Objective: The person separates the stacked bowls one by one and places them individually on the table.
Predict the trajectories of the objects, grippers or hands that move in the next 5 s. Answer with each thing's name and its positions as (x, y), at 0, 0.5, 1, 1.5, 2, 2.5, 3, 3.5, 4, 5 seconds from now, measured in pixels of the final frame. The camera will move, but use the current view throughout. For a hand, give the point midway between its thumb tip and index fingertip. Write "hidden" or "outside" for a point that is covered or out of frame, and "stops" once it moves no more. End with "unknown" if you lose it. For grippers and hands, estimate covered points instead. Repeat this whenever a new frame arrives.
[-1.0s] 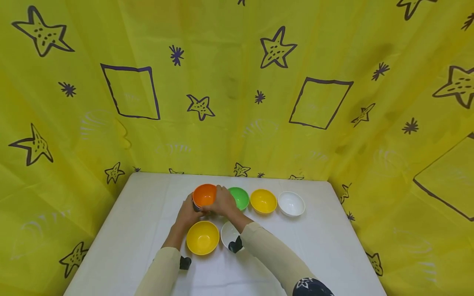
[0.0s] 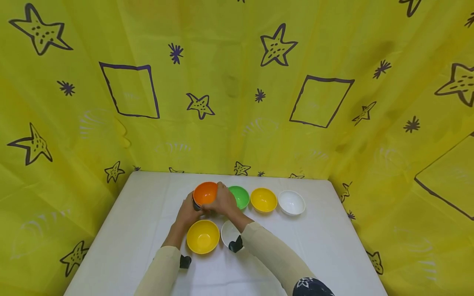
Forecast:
orange bowl: (207, 194) (207, 193) (207, 194) (206, 191) (210, 190) (218, 193) (234, 198) (252, 206) (270, 216) (268, 231)
right hand: (212, 196) (212, 195) (212, 196) (212, 193) (216, 192) (224, 195) (237, 202) (256, 209) (273, 219) (273, 234)

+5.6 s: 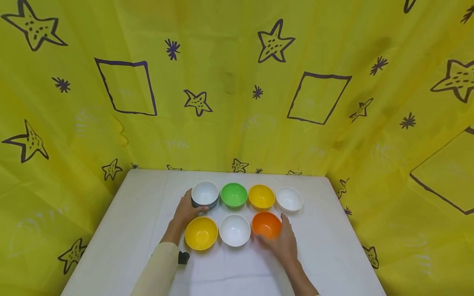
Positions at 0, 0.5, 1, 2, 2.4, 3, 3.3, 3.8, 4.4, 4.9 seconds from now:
small white bowl: (204, 193) (204, 193) (204, 193) (204, 193) (204, 193) (203, 193) (203, 192) (201, 189) (212, 183) (235, 189)
right hand: (274, 225) (262, 214) (241, 201) (215, 184) (210, 189) (208, 193) (208, 194) (207, 189) (219, 185) (242, 189)

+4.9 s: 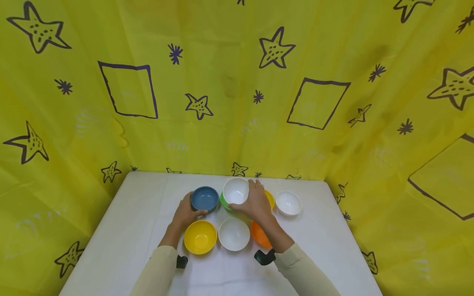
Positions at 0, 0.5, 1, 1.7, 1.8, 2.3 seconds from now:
small white bowl: (236, 192) (267, 200) (290, 216) (294, 229) (294, 230) hidden
right hand: (242, 193) (272, 204) (295, 221) (301, 235) (300, 236) unknown

